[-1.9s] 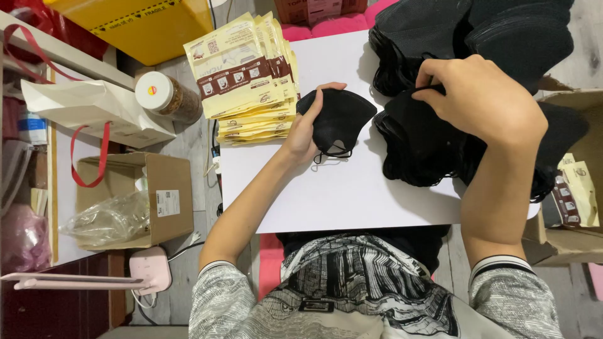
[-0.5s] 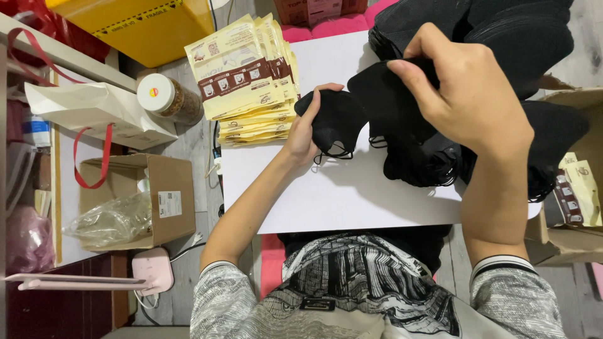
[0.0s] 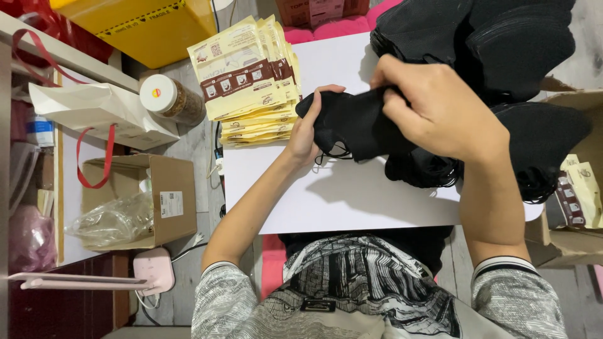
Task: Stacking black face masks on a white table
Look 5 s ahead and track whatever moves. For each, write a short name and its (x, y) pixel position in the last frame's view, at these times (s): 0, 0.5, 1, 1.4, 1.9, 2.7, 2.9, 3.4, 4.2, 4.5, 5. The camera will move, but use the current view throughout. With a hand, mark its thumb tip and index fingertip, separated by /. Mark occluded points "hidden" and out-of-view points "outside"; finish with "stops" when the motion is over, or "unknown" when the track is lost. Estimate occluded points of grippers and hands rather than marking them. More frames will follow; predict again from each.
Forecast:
small stack of black face masks: (325, 118) (335, 113) (330, 105) (337, 122) (340, 129) (335, 118) (336, 120) (341, 122) (343, 123) (349, 127) (348, 124)
black face mask: (369, 122) (351, 160) (345, 130) (340, 125) (342, 130) (337, 118) (338, 120) (342, 122) (344, 123) (350, 127) (349, 124)
left hand: (318, 92)/(341, 92) (320, 92)/(343, 92) (319, 93)/(344, 93) (292, 96)/(345, 89) (331, 103)/(349, 102) (318, 91)/(341, 84) (318, 95)/(337, 96) (331, 103)/(344, 84) (329, 101)/(350, 91) (333, 104)/(355, 95) (333, 101)/(353, 97)
right hand: (389, 98)/(381, 93) (366, 140)/(354, 138) (362, 111)/(367, 110) (361, 100)/(366, 99) (351, 106)/(366, 88) (376, 111)/(377, 111) (377, 111)/(377, 115) (383, 111)/(381, 115) (381, 116)/(381, 112) (387, 114)/(384, 109) (388, 116)/(391, 111)

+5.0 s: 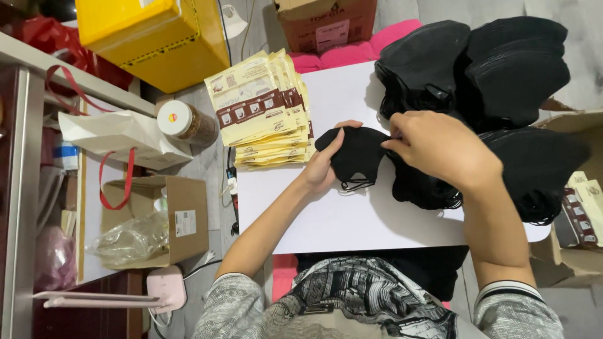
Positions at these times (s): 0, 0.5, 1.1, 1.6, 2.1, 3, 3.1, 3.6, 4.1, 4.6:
left hand: (341, 131)/(360, 126) (341, 129)/(358, 125) (339, 126)/(357, 122) (337, 125)/(354, 121) (336, 124)/(354, 115) (338, 125)/(356, 121) stops
right hand: (394, 145)/(396, 139) (422, 138)/(434, 127) (432, 146)/(429, 129) (432, 142)/(427, 128) (436, 138)/(429, 121) (434, 139)/(430, 126) (433, 138)/(430, 129) (435, 136)/(429, 129) (438, 131)/(431, 126) (440, 131)/(429, 126)

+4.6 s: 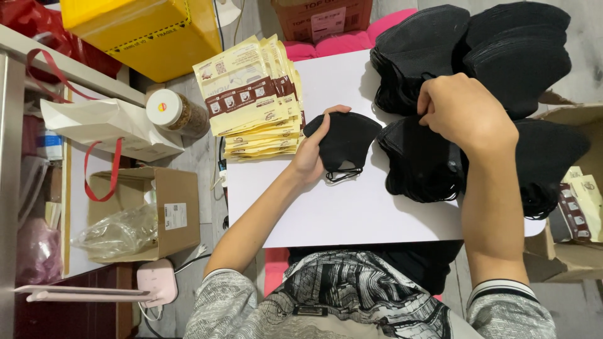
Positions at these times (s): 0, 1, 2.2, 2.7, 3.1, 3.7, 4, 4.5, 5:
black face mask: hidden (417, 147) (421, 147) (422, 147) (424, 144) (426, 139) (427, 138) (418, 136) (402, 142)
right hand: (435, 123)/(424, 119) (423, 131)/(425, 130) (425, 123)/(431, 122) (424, 121)/(429, 122) (424, 116)/(424, 118) (426, 108)/(426, 110) (426, 108)/(427, 109) (416, 108)/(419, 103) (400, 115)/(413, 112)

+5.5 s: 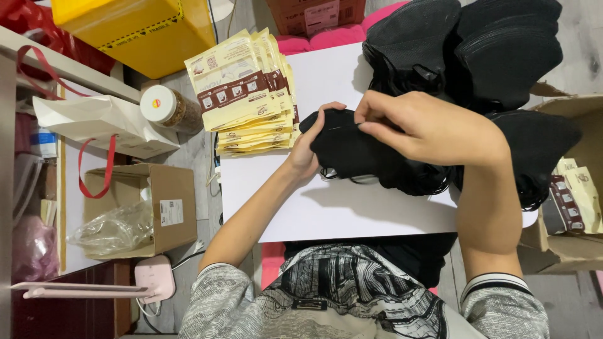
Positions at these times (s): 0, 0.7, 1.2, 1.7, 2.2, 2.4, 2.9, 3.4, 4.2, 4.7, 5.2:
small stack of black face masks: (326, 127) (330, 127) (334, 134) (341, 143) stops
black face mask: (356, 151) (334, 163) (339, 145) (343, 146) (339, 141) stops
left hand: (323, 110)/(342, 108) (321, 114)/(346, 112) (296, 107)/(346, 111) (333, 126)/(350, 117) (324, 116)/(345, 113) (323, 116)/(344, 115) (329, 125)/(347, 113) (332, 127)/(348, 113) (334, 131)/(348, 113) (333, 132)/(347, 107) (330, 121)/(349, 110)
right hand: (364, 127)/(366, 129) (348, 153)/(349, 148) (358, 133)/(365, 133) (363, 128)/(368, 128) (366, 130)/(369, 122) (366, 133)/(375, 129) (366, 132)/(377, 129) stops

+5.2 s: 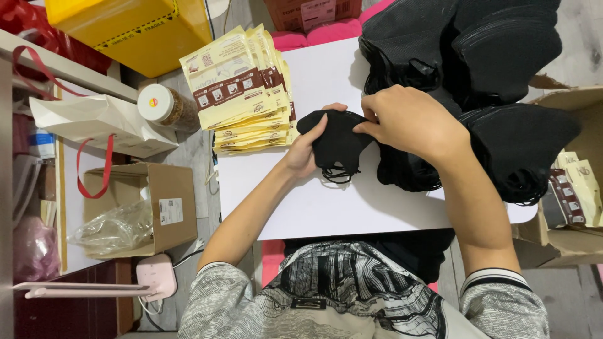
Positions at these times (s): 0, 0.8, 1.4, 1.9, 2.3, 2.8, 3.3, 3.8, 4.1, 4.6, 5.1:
left hand: (327, 116)/(346, 105) (328, 118)/(342, 115) (326, 117)/(342, 115) (328, 119)/(341, 96) (327, 129)/(343, 109) (329, 125)/(344, 100) (327, 121)/(338, 111) stops
right hand: (365, 127)/(377, 126) (365, 128)/(373, 129) (365, 128)/(373, 129) (370, 126)/(375, 127) (369, 130)/(374, 132) (378, 120)/(389, 119) (397, 113)/(409, 109) (410, 115)/(410, 107) (414, 116)/(412, 105) stops

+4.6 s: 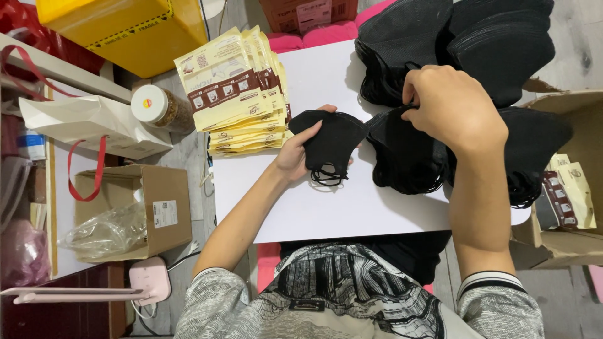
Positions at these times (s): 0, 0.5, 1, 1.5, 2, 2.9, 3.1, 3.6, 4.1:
right hand: (411, 119)/(411, 106) (413, 118)/(408, 106) (415, 123)/(408, 106) (414, 117)/(407, 102) (413, 117)/(409, 106) (414, 116)/(410, 114) (410, 119)/(407, 116) (426, 117)/(411, 120) (412, 118)/(409, 116)

